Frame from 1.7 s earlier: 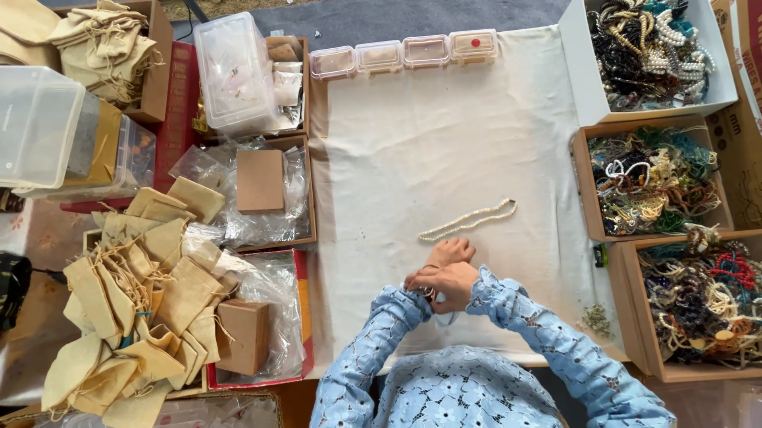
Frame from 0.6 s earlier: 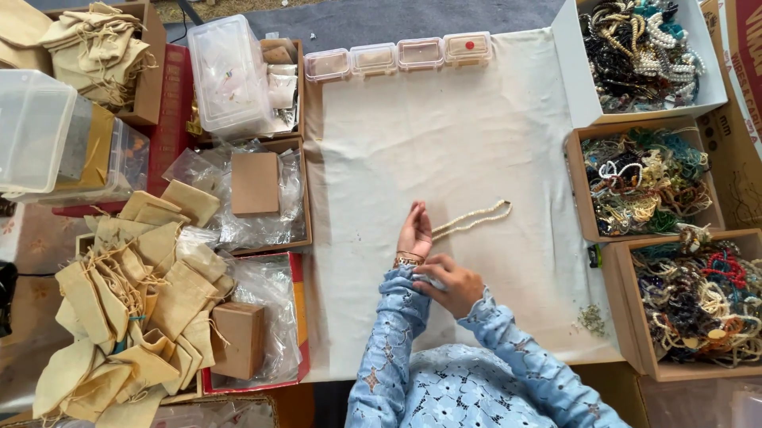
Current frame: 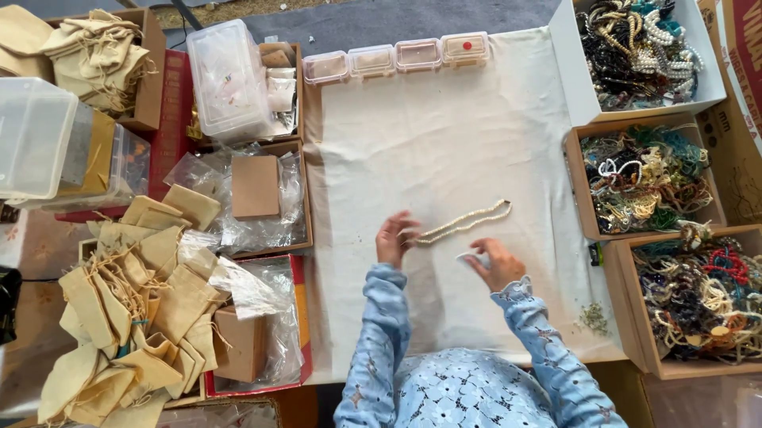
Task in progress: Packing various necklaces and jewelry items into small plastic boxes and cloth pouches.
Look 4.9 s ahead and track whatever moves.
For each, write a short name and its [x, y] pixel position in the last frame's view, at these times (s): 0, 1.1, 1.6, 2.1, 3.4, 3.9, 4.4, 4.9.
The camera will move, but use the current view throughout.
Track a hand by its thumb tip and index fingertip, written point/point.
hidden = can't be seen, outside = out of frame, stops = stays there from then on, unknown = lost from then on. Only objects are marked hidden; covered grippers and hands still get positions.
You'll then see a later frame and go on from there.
small white wiping cloth: [472, 259] [449, 224] [422, 240] [466, 217] [498, 216] [415, 239] [478, 213] [501, 216]
left hand: [420, 228]/[412, 218] [420, 245]/[418, 239] [417, 245]/[414, 231] [420, 245]/[418, 237] [413, 241]/[414, 237] [412, 245]/[409, 238] [420, 242]/[413, 239] [419, 244]/[412, 242]
right hand: [462, 263]/[471, 249] [467, 240]/[453, 222] [441, 256]/[424, 237] [482, 237]/[471, 214] [510, 223]/[498, 210] [429, 249]/[416, 240] [486, 228]/[477, 211] [513, 223]/[503, 206]

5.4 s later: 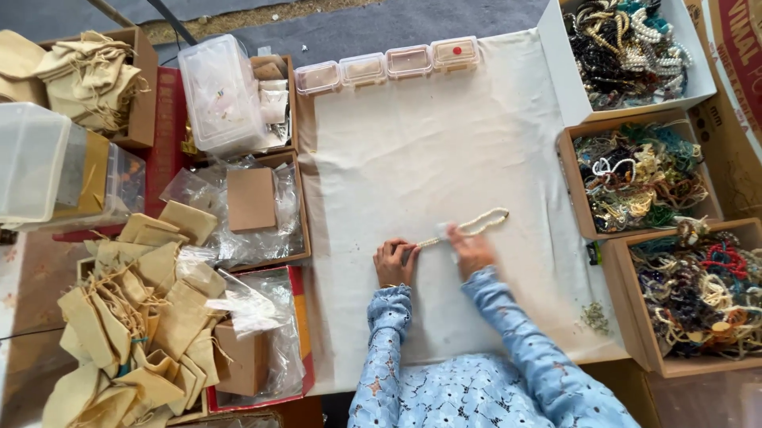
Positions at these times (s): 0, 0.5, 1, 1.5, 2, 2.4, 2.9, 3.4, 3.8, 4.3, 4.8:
small white wiping cloth: [444, 231] [428, 236] [498, 217] [483, 224] [418, 246] [500, 218] [471, 226] [507, 230] [499, 234] [521, 213] [447, 234]
right hand: [466, 248]/[449, 226] [447, 248]/[439, 228] [510, 231]/[500, 211] [499, 242]/[486, 221] [438, 263]/[418, 242] [513, 234]/[504, 211] [490, 244]/[474, 224] [507, 232]/[508, 217] [498, 242]/[503, 227] [521, 225]/[524, 203] [467, 250]/[451, 230]

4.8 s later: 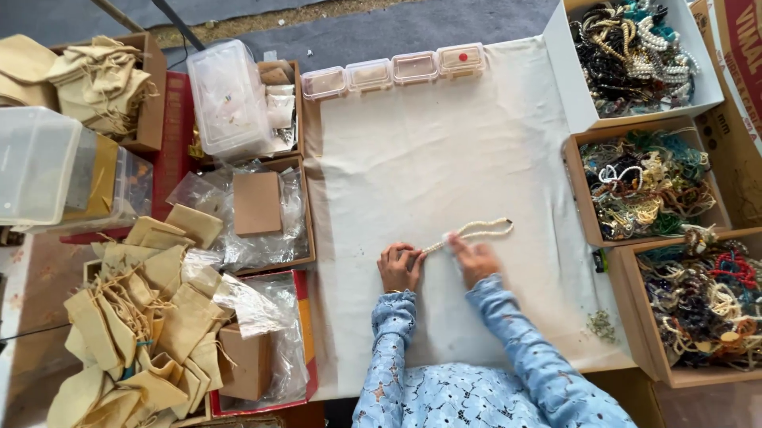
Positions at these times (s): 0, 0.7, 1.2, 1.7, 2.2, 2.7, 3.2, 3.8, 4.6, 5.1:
small white wiping cloth: [450, 239] [454, 234] [426, 250] [470, 223] [487, 219] [433, 248] [433, 241] [539, 203] [537, 235] [540, 218]
right hand: [470, 255]/[453, 235] [473, 251]/[454, 232] [444, 265]/[427, 247] [484, 240]/[473, 221] [504, 240]/[488, 219] [450, 261]/[432, 247] [448, 256]/[433, 239] [539, 223]/[536, 203] [464, 245]/[463, 226] [528, 236]/[531, 218]

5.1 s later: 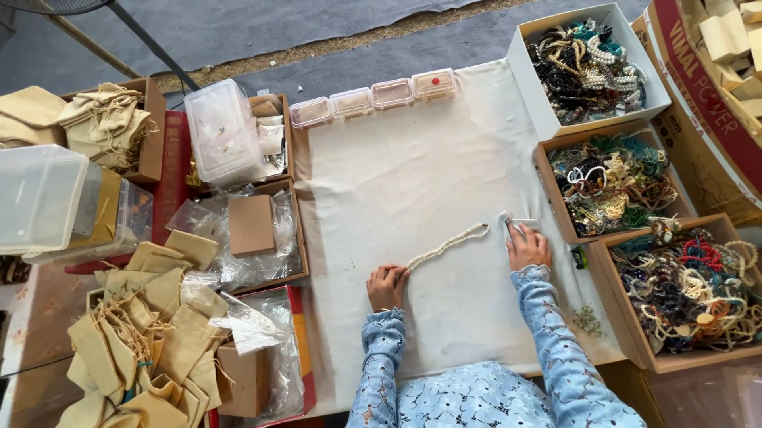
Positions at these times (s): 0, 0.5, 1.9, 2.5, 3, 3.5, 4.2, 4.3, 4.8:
white pearl necklace: [448, 245] [449, 245] [436, 257] [428, 255] [434, 259] [446, 261] [415, 257] [416, 258] [436, 263]
small white wiping cloth: [517, 227] [540, 227] [538, 239] stops
left hand: [408, 273]/[403, 268] [410, 275]/[403, 267] [429, 259]/[436, 256] [427, 259]/[425, 249] [435, 266]/[431, 258] [441, 270]/[449, 272] [407, 252]/[411, 244] [409, 254]/[413, 245] [432, 271]/[433, 263]
right hand: [508, 246]/[509, 228] [531, 242]/[530, 226] [442, 257]/[441, 252] [439, 266]/[431, 259] [445, 262]/[440, 258] [450, 260]/[447, 251] [436, 276]/[427, 268] [435, 276]/[424, 269] [443, 261]/[439, 251]

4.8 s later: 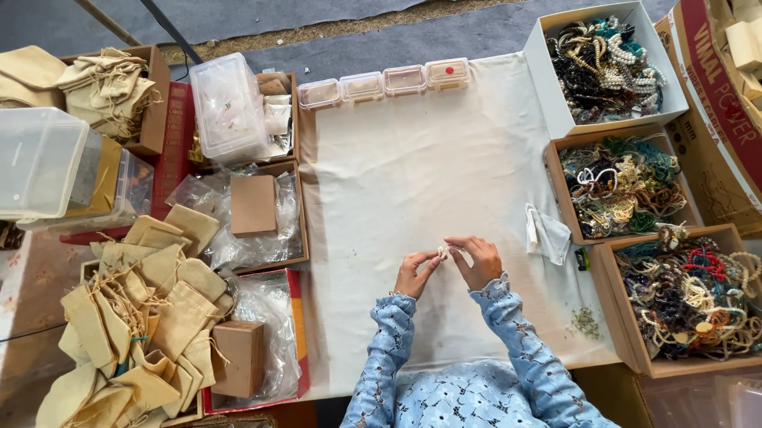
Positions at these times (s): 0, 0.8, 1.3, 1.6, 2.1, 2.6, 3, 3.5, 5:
white pearl necklace: [443, 252] [437, 253] [421, 241] [427, 244] [444, 257] [444, 256] [429, 248] [418, 251] [432, 248]
left hand: [438, 260]/[440, 252] [439, 254]/[446, 251] [417, 243]/[422, 233] [426, 251]/[428, 245] [439, 261]/[442, 262] [441, 262]/[450, 263] [425, 246]/[436, 248] [407, 241]/[417, 240] [430, 254]/[433, 252]
right hand: [451, 250]/[448, 241] [450, 252]/[443, 246] [437, 271]/[436, 261] [440, 265]/[433, 258] [450, 256]/[446, 245] [453, 252]/[445, 249] [437, 264]/[435, 251] [436, 269]/[436, 259] [450, 262]/[439, 256]

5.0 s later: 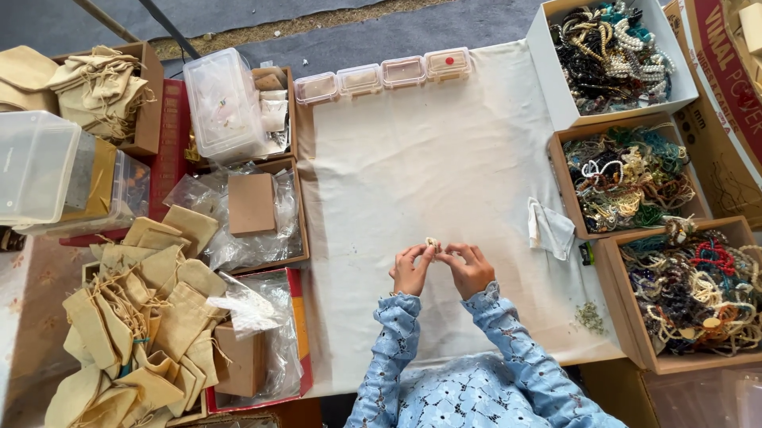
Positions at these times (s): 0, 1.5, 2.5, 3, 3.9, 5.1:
white pearl necklace: [432, 244] [444, 255] [441, 252] [439, 257] [452, 260] [454, 259]
left hand: [430, 249]/[433, 247] [437, 252]/[446, 254] [428, 246]/[445, 250] [426, 244]/[442, 258] [439, 255]/[450, 268] [456, 268]/[454, 263]

